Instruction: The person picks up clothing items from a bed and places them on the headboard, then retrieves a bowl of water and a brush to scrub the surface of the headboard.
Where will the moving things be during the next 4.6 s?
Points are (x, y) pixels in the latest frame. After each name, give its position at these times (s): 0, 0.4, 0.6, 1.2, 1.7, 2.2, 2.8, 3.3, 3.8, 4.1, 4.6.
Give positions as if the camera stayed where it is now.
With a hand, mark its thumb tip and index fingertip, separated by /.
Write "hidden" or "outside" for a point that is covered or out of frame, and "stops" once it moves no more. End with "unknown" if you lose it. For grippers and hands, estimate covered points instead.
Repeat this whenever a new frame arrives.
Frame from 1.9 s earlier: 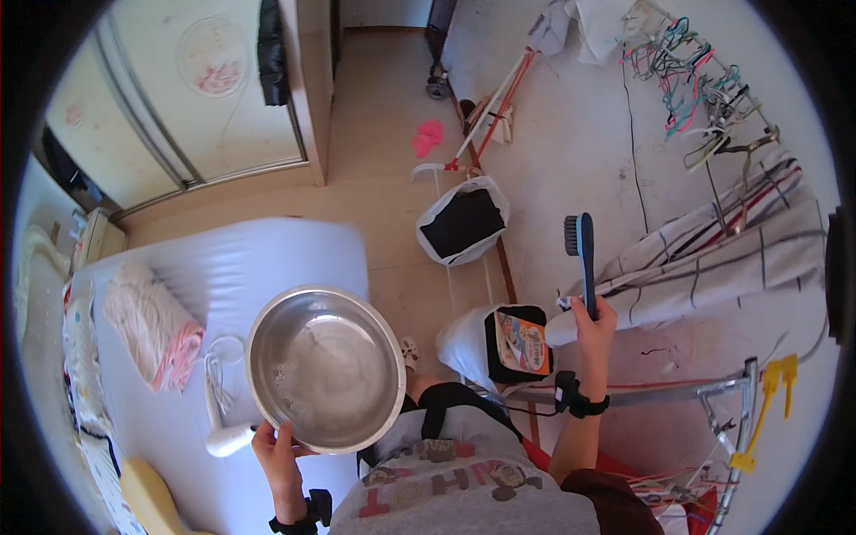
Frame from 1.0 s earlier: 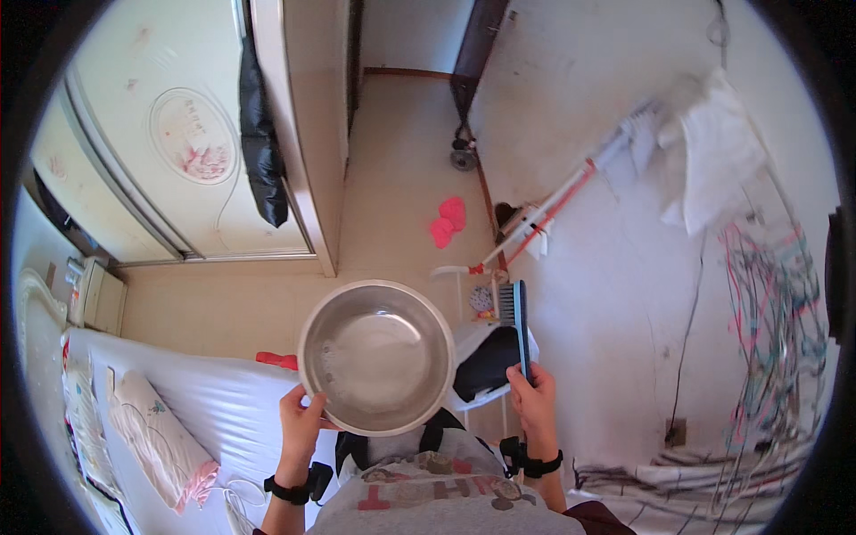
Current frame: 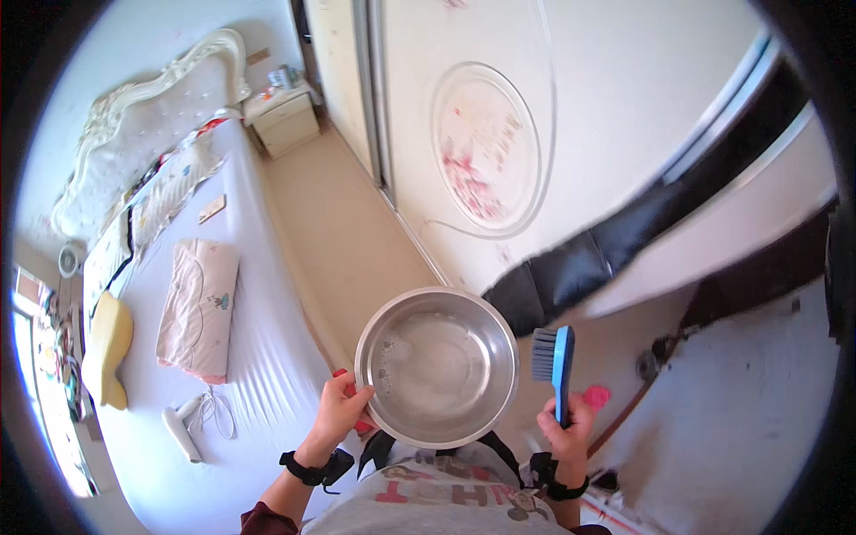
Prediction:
stainless steel bowl: (436, 366) (383, 278) (342, 229) (283, 127) (270, 77) (245, 73) (228, 78) (228, 82) (237, 94) (242, 94) (251, 95)
blue scrub brush: (560, 373) (462, 248) (403, 173) (339, 81) (312, 38) (288, 36) (271, 35) (266, 63) (266, 95) (267, 97) (272, 92)
left hand: (370, 387)/(375, 384) (337, 321)/(344, 320) (311, 276)/(317, 275) (261, 165)/(265, 167) (252, 107)/(255, 109) (231, 96)/(234, 99) (215, 100)/(218, 103) (214, 104)/(216, 107) (223, 116)/(224, 117) (228, 115)/(230, 117) (237, 116)/(238, 117)
right hand: (539, 414)/(547, 415) (460, 297)/(468, 301) (404, 221)/(409, 223) (337, 102)/(340, 104) (310, 53)/(312, 55) (287, 46)/(289, 47) (269, 42)/(271, 43) (264, 67)/(267, 66) (265, 99)/(270, 93) (269, 99)/(272, 94) (274, 94)/(278, 89)

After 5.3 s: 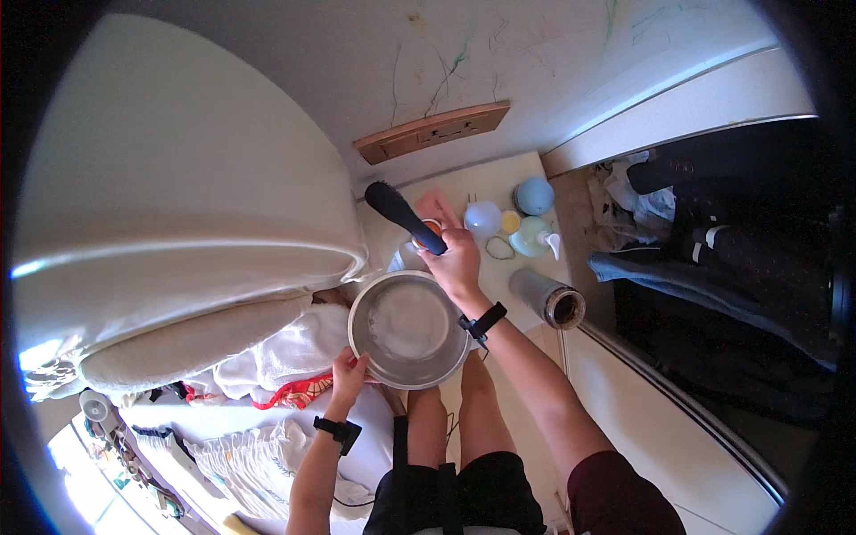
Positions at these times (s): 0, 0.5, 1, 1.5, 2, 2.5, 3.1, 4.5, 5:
blue scrub brush: (405, 218) (385, 216) (423, 273) (598, 366) (763, 397) (807, 383) (495, 406) (419, 303) (345, 375)
small orange jar: (431, 230) (413, 222) stops
left hand: (366, 354)/(367, 350) (367, 348)/(368, 342) (363, 354)/(359, 344) (261, 517)/(265, 501) unknown
right hand: (422, 248)/(432, 230) (410, 242)/(415, 223) (447, 299)/(464, 294) (594, 412)/(610, 403) (721, 458)/(718, 437) (742, 443)/(731, 435) (485, 435)/(499, 434) (427, 326)/(453, 324) (372, 418)/(402, 407)

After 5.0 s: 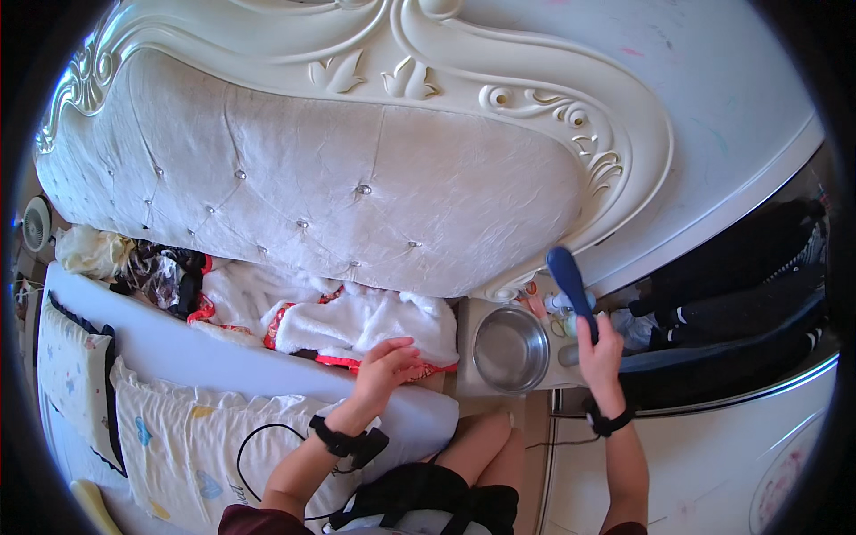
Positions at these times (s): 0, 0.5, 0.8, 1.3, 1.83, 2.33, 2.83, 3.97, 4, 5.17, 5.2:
stainless steel bowl: (510, 349) (510, 349) (510, 349) (510, 349) (510, 349) (510, 349) (510, 349) (510, 349) (510, 349) (492, 354) (483, 353)
blue scrub brush: (572, 290) (437, 155) (448, 168) (408, 153) (353, 150) (311, 164) (375, 153) (536, 255) (554, 260) (480, 367) (471, 366)
left hand: (410, 354)/(412, 344) (352, 367)/(357, 357) (342, 362)/(348, 354) (345, 361)/(350, 352) (335, 358)/(340, 349) (308, 359)/(313, 346) (299, 358)/(303, 347) (412, 359)/(418, 355) (428, 360)/(434, 357) (431, 366)/(431, 361) (422, 366)/(423, 361)
right hand: (580, 320)/(588, 323) (468, 183)/(498, 181) (478, 196)/(506, 194) (435, 186)/(467, 185) (360, 198)/(385, 211) (327, 212)/(348, 222) (374, 203)/(385, 216) (518, 293)/(519, 296) (532, 299)/(531, 300) (501, 379)/(515, 378) (494, 380)/(509, 378)

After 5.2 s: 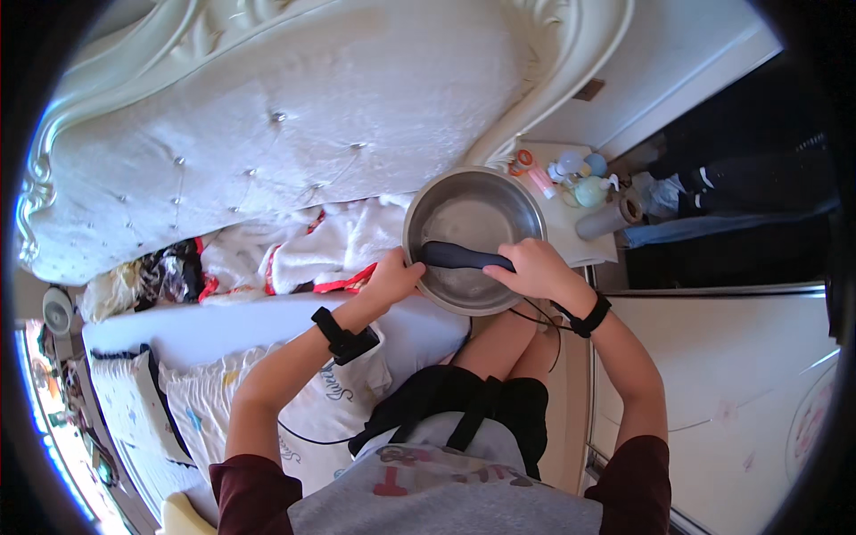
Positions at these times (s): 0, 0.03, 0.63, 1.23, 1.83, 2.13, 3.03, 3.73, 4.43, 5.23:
stainless steel bowl: (475, 241) (463, 242) (355, 245) (336, 256) (339, 255) (329, 256) (334, 245) (363, 238) (412, 249) (547, 247)
blue scrub brush: (467, 258) (455, 260) (350, 269) (348, 287) (375, 263) (345, 283) (375, 230) (417, 229) (454, 222) (565, 266)
left hand: (418, 268)/(421, 262) (407, 270)/(411, 265) (333, 296)/(341, 288) (332, 307)/(337, 298) (337, 305)/(339, 294) (328, 306)/(330, 294) (307, 294)/(315, 286) (328, 289)/(337, 277) (361, 287)/(370, 280) (491, 213)/(489, 230)
right hand: (492, 267)/(511, 263) (483, 270)/(503, 265) (376, 279)/(397, 268) (371, 287)/(391, 276) (396, 269)/(416, 257) (368, 287)/(390, 274) (396, 240)/(424, 224) (440, 246)/(465, 237) (465, 217)/(482, 233) (598, 259)/(603, 273)

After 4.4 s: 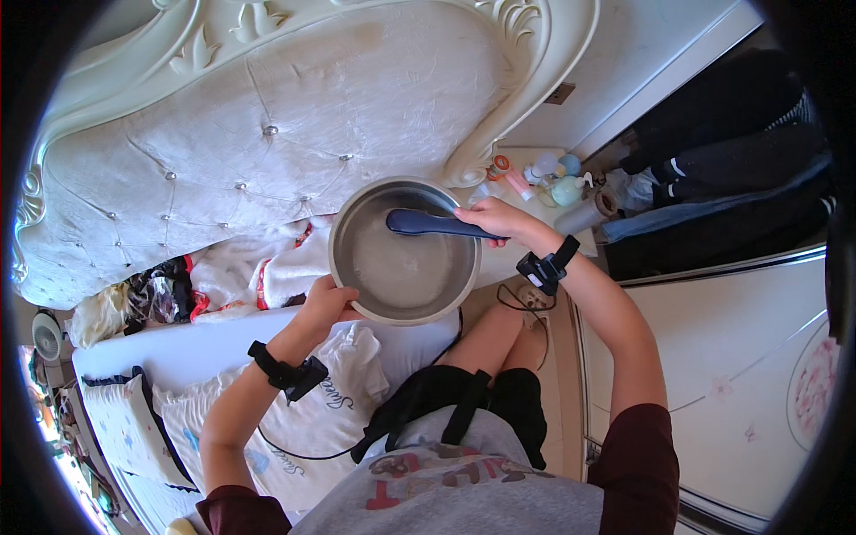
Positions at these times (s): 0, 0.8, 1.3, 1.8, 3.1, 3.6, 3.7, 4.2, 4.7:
stainless steel bowl: (405, 251) (531, 245) (550, 265) (550, 254) (444, 232) (430, 231) (428, 230) (423, 232) (420, 232)
blue scrub brush: (443, 225) (550, 263) (565, 284) (563, 276) (467, 254) (454, 253) (452, 252) (447, 254) (446, 256)
white tissue: (483, 191) (483, 191) (487, 193) (465, 217) (395, 309) (379, 306) (376, 305) (386, 316) (389, 318)
left hand: (357, 291)/(364, 284) (477, 216)/(475, 233) (469, 206)/(472, 186) (465, 220)/(455, 222) (388, 294)/(400, 281) (366, 296)/(378, 288) (357, 301)/(375, 288) (375, 302)/(387, 292) (380, 304)/(384, 302)
right hand: (454, 219)/(470, 234) (581, 254)/(586, 267) (596, 279)/(594, 288) (595, 272)/(594, 284) (509, 240)/(518, 254) (496, 237)/(506, 250) (493, 234)/(504, 249) stops

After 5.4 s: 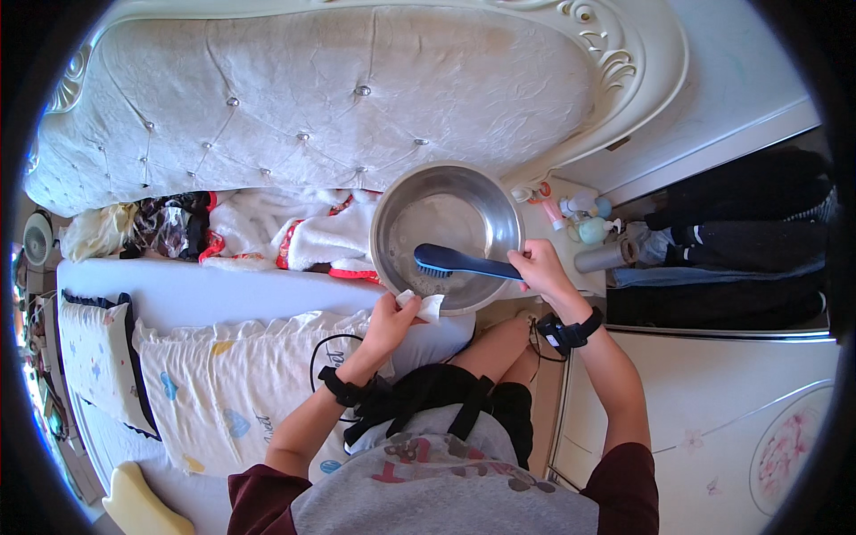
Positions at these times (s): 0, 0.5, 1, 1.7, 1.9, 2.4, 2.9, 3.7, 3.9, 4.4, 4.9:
stainless steel bowl: (447, 237) (450, 233) (454, 232) (450, 229) (445, 231) (440, 236) (429, 240) (439, 241) (440, 238) (422, 246) (396, 235)
blue scrub brush: (465, 263) (467, 258) (471, 259) (467, 261) (461, 263) (456, 269) (450, 270) (459, 268) (461, 267) (459, 243) (439, 235)
white tissue: (423, 306) (401, 300) (411, 297) (414, 296) (408, 296) (405, 304) (399, 311) (405, 310) (404, 307) (387, 308) (354, 293)
left hand: (418, 297)/(420, 299) (405, 291)/(402, 283) (402, 297)/(409, 288) (415, 287)/(418, 281) (409, 287)/(407, 279) (409, 294)/(415, 283) (400, 301)/(404, 282) (408, 295)/(406, 289) (406, 293)/(406, 287) (386, 292)/(390, 286) (354, 280)/(358, 269)
right hand: (509, 252)/(519, 267) (512, 252)/(518, 265) (514, 250)/(522, 265) (513, 252)/(520, 267) (509, 254)/(517, 269) (502, 258)/(509, 271) (492, 260)/(501, 276) (501, 263)/(507, 279) (501, 260)/(509, 276) (478, 256)/(490, 242) (466, 251)/(464, 232)

